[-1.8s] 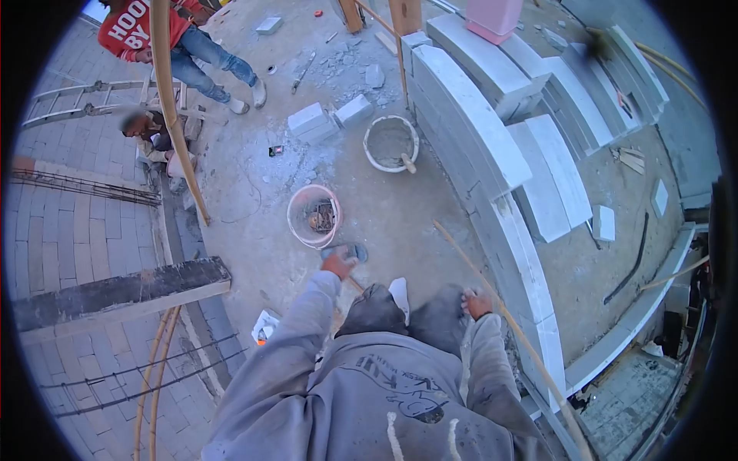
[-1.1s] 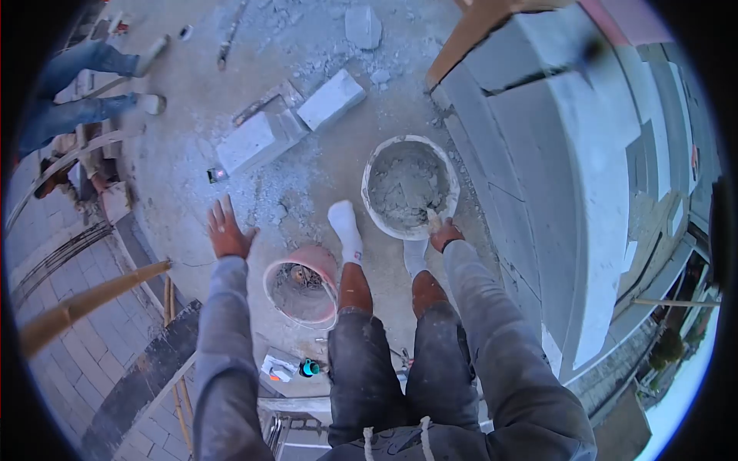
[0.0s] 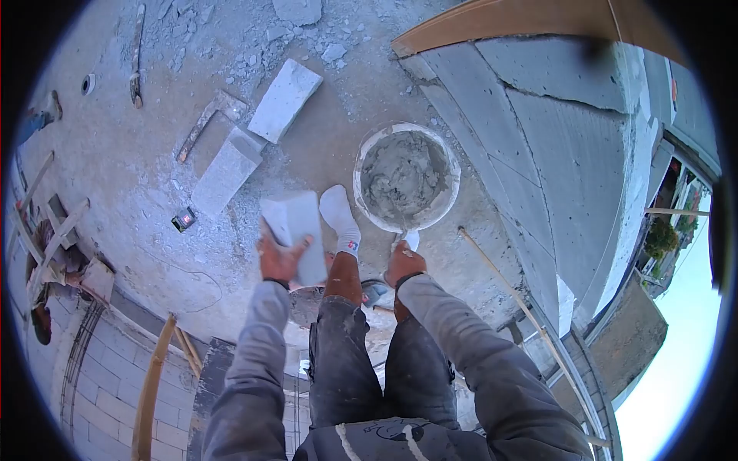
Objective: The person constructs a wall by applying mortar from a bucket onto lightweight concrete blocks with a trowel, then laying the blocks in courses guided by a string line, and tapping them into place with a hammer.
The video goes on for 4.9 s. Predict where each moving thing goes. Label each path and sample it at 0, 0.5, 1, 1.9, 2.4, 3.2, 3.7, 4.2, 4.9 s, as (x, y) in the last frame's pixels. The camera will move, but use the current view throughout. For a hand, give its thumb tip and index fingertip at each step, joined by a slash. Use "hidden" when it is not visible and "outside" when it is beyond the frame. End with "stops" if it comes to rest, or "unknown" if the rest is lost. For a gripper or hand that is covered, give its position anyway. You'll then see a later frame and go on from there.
cut white concrete block: (295, 234) (293, 248) (298, 245) outside outside (479, 427) outside outside outside
mortar trowel with wooden handle: (404, 234) (393, 195) (401, 200) outside outside outside outside outside hidden
left hand: (304, 241)/(261, 219) (302, 257)/(260, 235) (271, 245)/(286, 234) outside outside outside/(467, 439) outside outside outside
right hand: (390, 266)/(403, 245) (386, 224)/(392, 213) (408, 233)/(408, 225) (570, 429)/(581, 424) (546, 456)/(560, 454) (532, 440)/(542, 428) (551, 446)/(563, 433) (569, 443)/(580, 444) outside

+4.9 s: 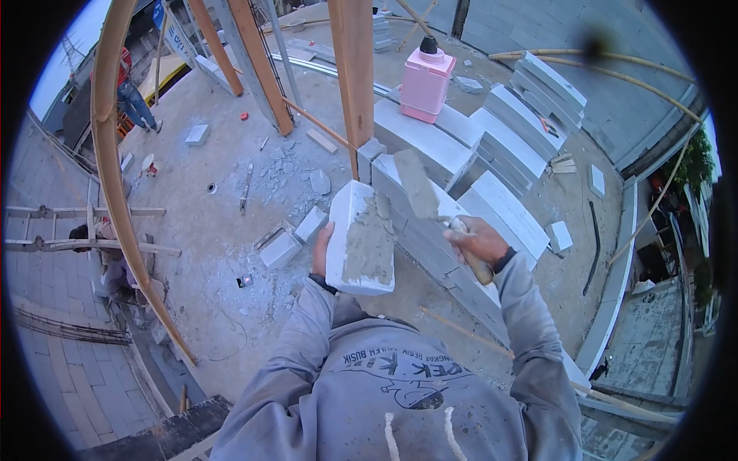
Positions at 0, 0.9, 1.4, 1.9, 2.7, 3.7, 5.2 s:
cut white concrete block: (361, 239) (330, 219) (352, 221) (344, 223) (335, 226) (341, 229) (345, 235)
mortar trowel with wooden handle: (429, 203) (397, 258) (402, 227) (415, 259) (387, 264) (399, 265) (390, 246)
left hand: (330, 224)/(353, 218) (306, 215)/(324, 202) (324, 215)/(341, 206) (318, 216)/(335, 209) (314, 221)/(328, 212) (323, 218)/(329, 218) (322, 228)/(339, 215)
right hand: (446, 233)/(452, 237) (454, 283)/(451, 270) (458, 250)/(454, 244) (463, 281)/(459, 271) (442, 295)/(439, 279) (436, 298)/(431, 290) (414, 281)/(411, 273)

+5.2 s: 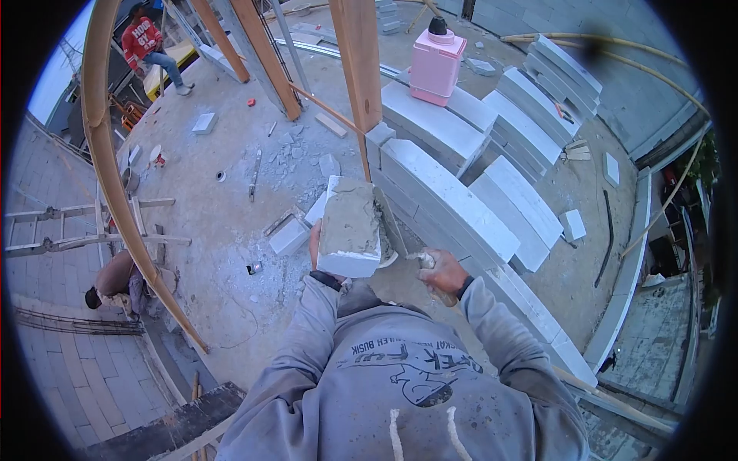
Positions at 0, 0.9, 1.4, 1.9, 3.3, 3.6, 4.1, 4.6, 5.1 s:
cut white concrete block: (351, 227) (348, 234) (339, 237) (344, 237) (336, 233) (324, 222) (323, 201) (284, 144) (275, 129)
mortar trowel with wooden handle: (398, 239) (396, 227) (382, 261) (418, 224) (414, 219) (430, 189) (366, 149) (339, 82) (322, 116)
left hand: (326, 221)/(344, 206) (316, 223)/(338, 214) (314, 230)/(334, 225) (314, 226)/(336, 218) (318, 238)/(313, 203) (302, 232)/(300, 195) (299, 200)/(306, 173) (261, 139)/(279, 127) (259, 111)/(287, 105)
right hand: (422, 275)/(419, 266) (435, 257)/(431, 248) (434, 287)/(428, 270) (445, 244)/(444, 239) (478, 228)/(478, 220) (477, 216)/(482, 206) (403, 183)/(409, 174) (339, 131)/(351, 140) (315, 172)/(322, 178)

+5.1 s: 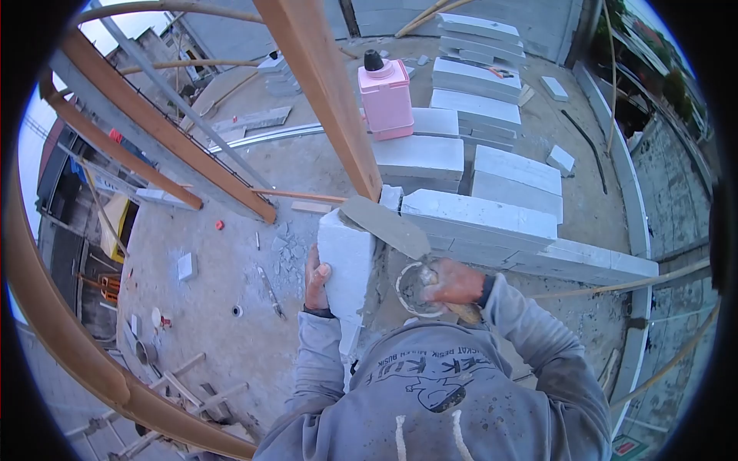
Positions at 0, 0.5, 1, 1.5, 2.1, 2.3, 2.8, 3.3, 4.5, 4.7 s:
cut white concrete block: (349, 274) (340, 256) (388, 275) (542, 263) (648, 340) (645, 357) (670, 331) (676, 292) (659, 274) (657, 274)
mortar trowel with wooden handle: (399, 236) (467, 271) (432, 285) hidden hidden hidden hidden hidden hidden hidden
left hand: (325, 269)/(333, 237) (321, 251)/(320, 236) (365, 259)/(382, 260) (526, 256)/(533, 254) (641, 334)/(633, 339) (626, 348)/(617, 346) (660, 320)/(658, 307) (661, 273)/(656, 265) (660, 252)/(656, 246) (664, 262)/(659, 256)
right hand: (428, 295)/(435, 295) (476, 306)/(478, 301) (453, 302)/(461, 291) (546, 298)/(565, 294) (651, 355)/(650, 364) (646, 364)/(656, 373) (668, 337)/(679, 330) (676, 299)/(683, 283) (658, 281)/(662, 265) (658, 281)/(662, 266)

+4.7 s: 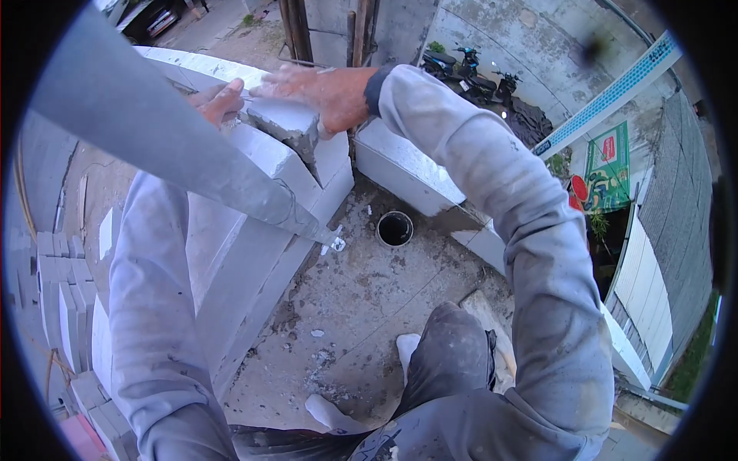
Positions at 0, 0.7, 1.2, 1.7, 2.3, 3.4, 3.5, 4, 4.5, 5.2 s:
cut white concrete block: (288, 127) (302, 126) (298, 122) (292, 118) (290, 117) (291, 118) (291, 120) (288, 125) (285, 131) (275, 134)
left hand: (236, 79)/(231, 90) (262, 102)/(252, 116) (261, 102)/(256, 115) (257, 102)/(257, 116) (254, 103)/(256, 117) (257, 102)/(255, 106) (256, 105)/(253, 107) (254, 106)/(253, 109) stops
right hand: (325, 128)/(263, 89) (308, 102)/(310, 83) (306, 101)/(313, 85) (302, 103)/(311, 85) (298, 104)/(311, 85) (303, 104)/(313, 98) (302, 104)/(316, 98) (270, 22)/(257, 61) (237, 68)/(244, 76) (234, 55)/(245, 69)

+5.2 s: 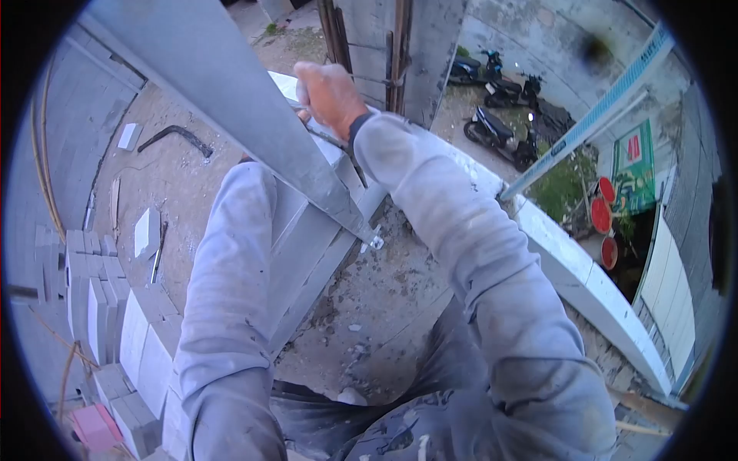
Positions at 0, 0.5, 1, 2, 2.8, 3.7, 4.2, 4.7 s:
cut white concrete block: (327, 138) (330, 139) (326, 138) (355, 135) stops
thin white string line: hidden hidden hidden hidden hidden (173, 206) (133, 277) (138, 308)
left hand: (303, 111)/(300, 113) (304, 117)/(298, 115) (300, 109)/(295, 106) (247, 112)/(241, 118) (297, 161)/(297, 162) (347, 302)/(345, 279) (308, 306)/(312, 281) (213, 329)/(222, 306)
right hand: (291, 68)/(300, 81) (279, 58)/(284, 67) (294, 63)/(300, 73) (409, 157)/(398, 184) (329, 131)/(335, 122) (329, 73)/(333, 85) (324, 31)/(331, 43) outside

